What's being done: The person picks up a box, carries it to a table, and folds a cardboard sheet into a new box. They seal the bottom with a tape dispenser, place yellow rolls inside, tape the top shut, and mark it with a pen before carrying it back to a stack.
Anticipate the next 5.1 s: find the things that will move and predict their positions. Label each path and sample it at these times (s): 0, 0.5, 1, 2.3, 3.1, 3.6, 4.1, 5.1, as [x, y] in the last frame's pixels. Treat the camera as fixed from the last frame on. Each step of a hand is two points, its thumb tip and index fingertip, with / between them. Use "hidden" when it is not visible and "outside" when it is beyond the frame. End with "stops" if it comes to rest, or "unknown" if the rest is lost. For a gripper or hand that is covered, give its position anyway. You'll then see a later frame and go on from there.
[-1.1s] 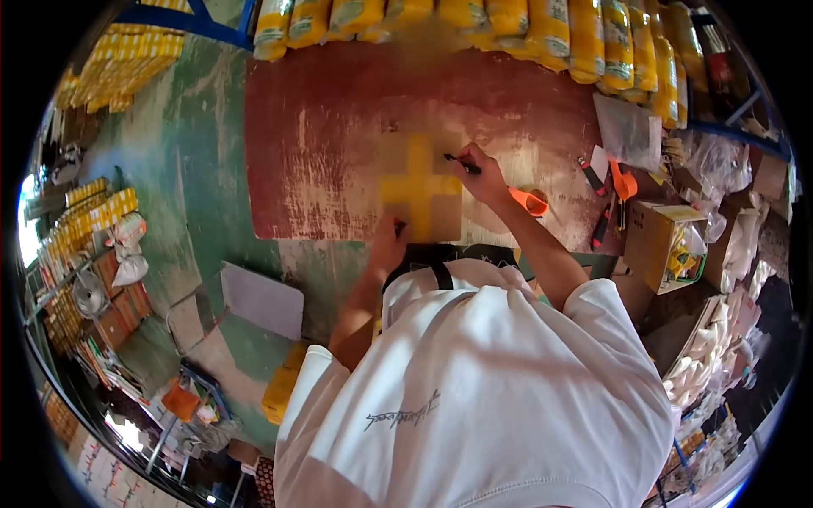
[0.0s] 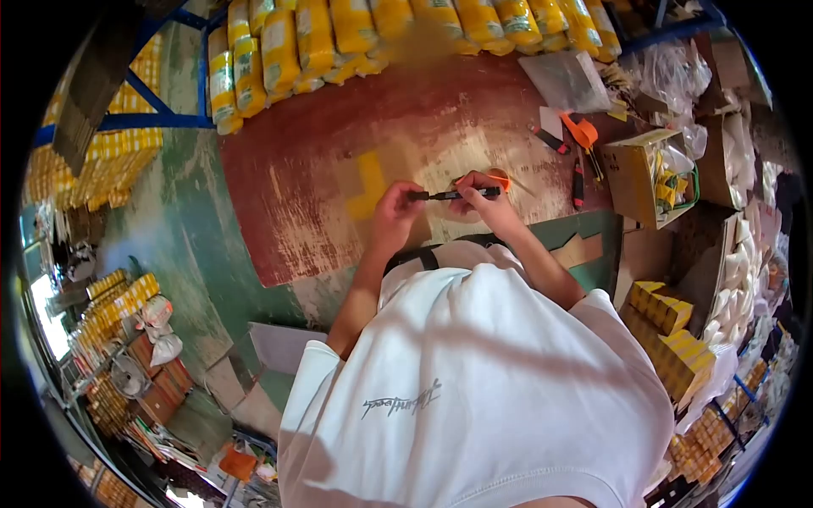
small cardboard box with yellow tape cross: [376, 183] [376, 183] [376, 183] [410, 246] [632, 339] [683, 328] [697, 331] [688, 325]
black marker pen: [457, 194] [460, 196] [443, 188] [443, 181] hidden hidden hidden hidden
left hand: [421, 203]/[418, 191] [432, 206]/[430, 198] [425, 206]/[415, 194] [391, 270]/[398, 255] [634, 334]/[625, 330] [688, 323]/[682, 320] [701, 326]/[697, 324] [692, 322]/[689, 310]
right hand: [463, 187]/[460, 194] [458, 191]/[456, 197] [442, 177]/[441, 183] [442, 267]/[448, 250] [626, 363]/[625, 351] [642, 370]/[638, 364] [604, 377]/[600, 372] [622, 362]/[619, 358]

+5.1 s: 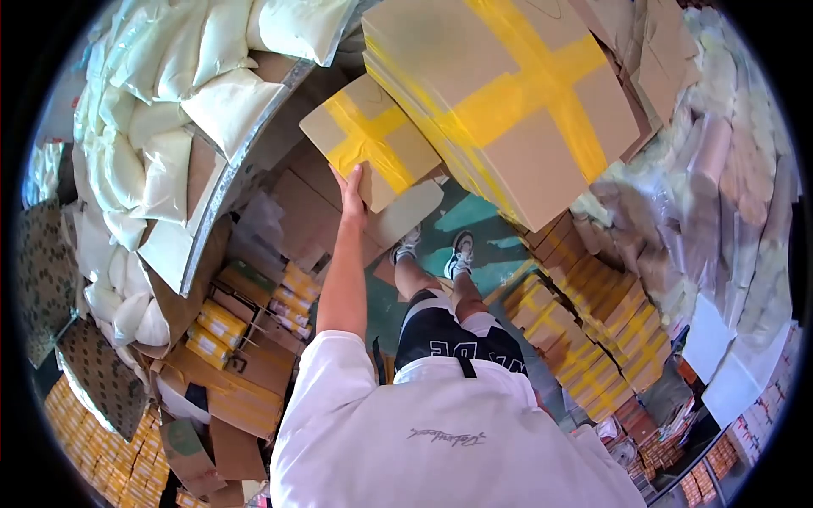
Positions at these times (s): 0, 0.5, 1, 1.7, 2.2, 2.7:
left hand: [358, 168]/[338, 161] [356, 167]/[358, 164] [358, 167]/[357, 170] [354, 168]/[362, 167] [378, 171]/[340, 160] [384, 176]/[339, 163]
right hand: [524, 384]/[519, 386] [524, 320]/[514, 319] [516, 317]/[507, 313] [495, 315]/[492, 307] [524, 230]/[571, 191] [544, 199]/[569, 174]

